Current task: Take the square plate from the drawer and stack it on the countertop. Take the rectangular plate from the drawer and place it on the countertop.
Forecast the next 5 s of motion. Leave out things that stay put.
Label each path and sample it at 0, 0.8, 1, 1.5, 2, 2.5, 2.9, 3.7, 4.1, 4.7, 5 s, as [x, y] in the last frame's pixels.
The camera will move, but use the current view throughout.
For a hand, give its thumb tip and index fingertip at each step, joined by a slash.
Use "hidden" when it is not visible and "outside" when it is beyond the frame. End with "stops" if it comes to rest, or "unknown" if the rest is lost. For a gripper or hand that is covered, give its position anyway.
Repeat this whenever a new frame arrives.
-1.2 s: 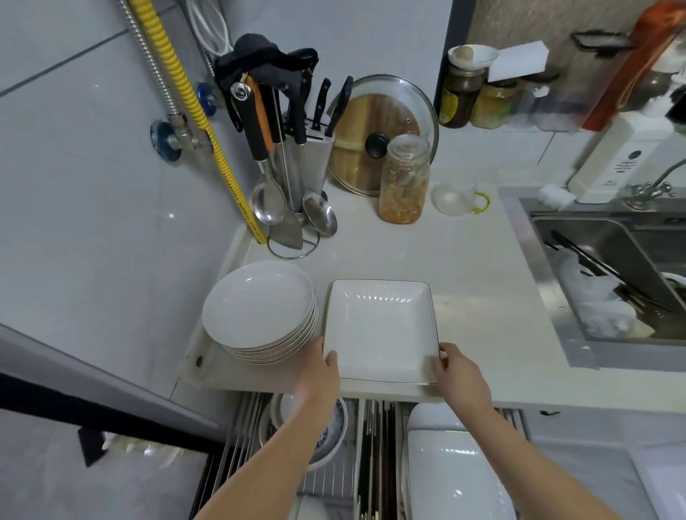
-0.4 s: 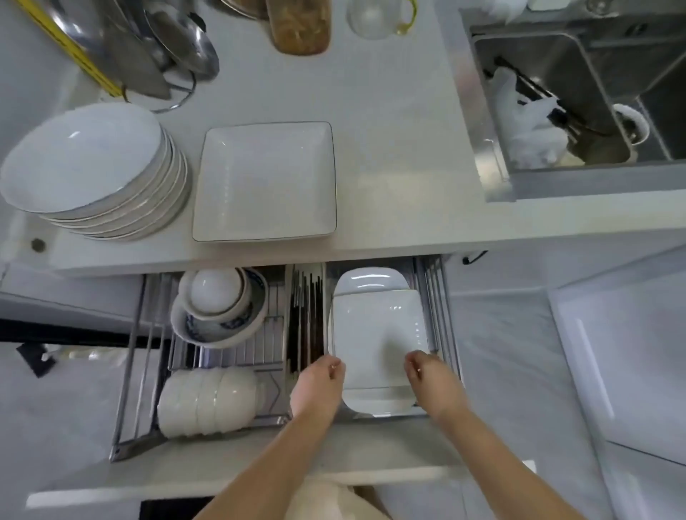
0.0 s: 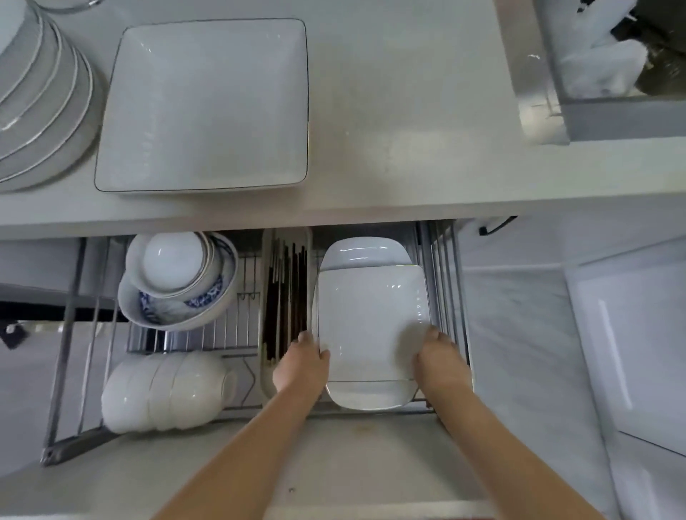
white square plate with thin rim: [373, 324] [357, 328] [335, 336] [226, 367] [137, 186] [184, 73] [205, 97] [200, 98] stops
left hand: [320, 345]/[311, 345] [294, 352]/[297, 359] [262, 365]/[261, 378] [102, 425]/[97, 438] outside [50, 105]/[60, 137] [101, 126]/[108, 139] [135, 262]/[141, 251] [288, 355]/[287, 334] [322, 354]/[314, 333] [316, 355]/[306, 334]
right hand: [430, 352]/[435, 327] [434, 348]/[426, 327] [424, 354]/[413, 333] [362, 386]/[351, 359] [325, 234]/[313, 207] [324, 87]/[309, 85] [323, 110]/[303, 110] [317, 230]/[316, 207] [397, 354]/[396, 332] [418, 350]/[424, 324] [422, 340]/[431, 321]

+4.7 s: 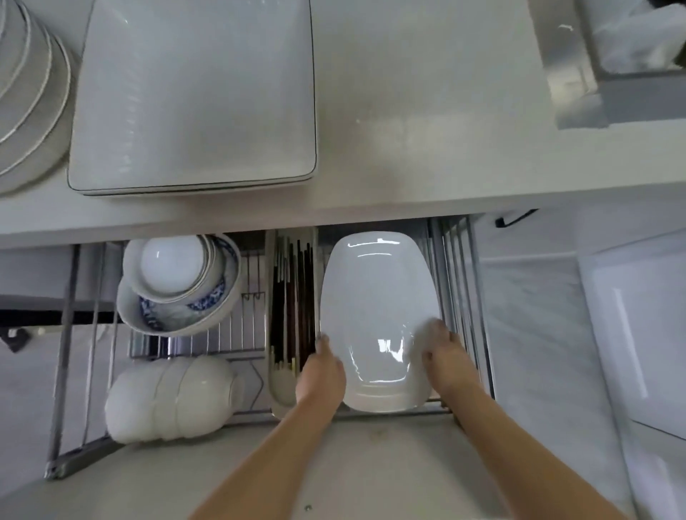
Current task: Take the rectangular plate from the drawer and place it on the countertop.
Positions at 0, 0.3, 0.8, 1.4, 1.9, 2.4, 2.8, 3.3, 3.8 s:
white rounded rectangular plate: [379, 319] [381, 320] [378, 340] [423, 415] [652, 476] [648, 143] [528, 25] [482, 32] [472, 50]
left hand: [332, 357]/[323, 334] [326, 357]/[315, 336] [310, 348]/[312, 356] [289, 408]/[282, 445] [325, 410]/[328, 370] [408, 139]/[397, 146] [377, 66]/[386, 69] [357, 61]/[382, 64] [348, 87]/[366, 81]
right hand: [433, 350]/[437, 322] [436, 339]/[445, 318] [440, 351]/[438, 345] [536, 410]/[527, 406] outside outside [650, 47]/[644, 6] [576, 61]/[563, 36] [562, 73]/[549, 42]

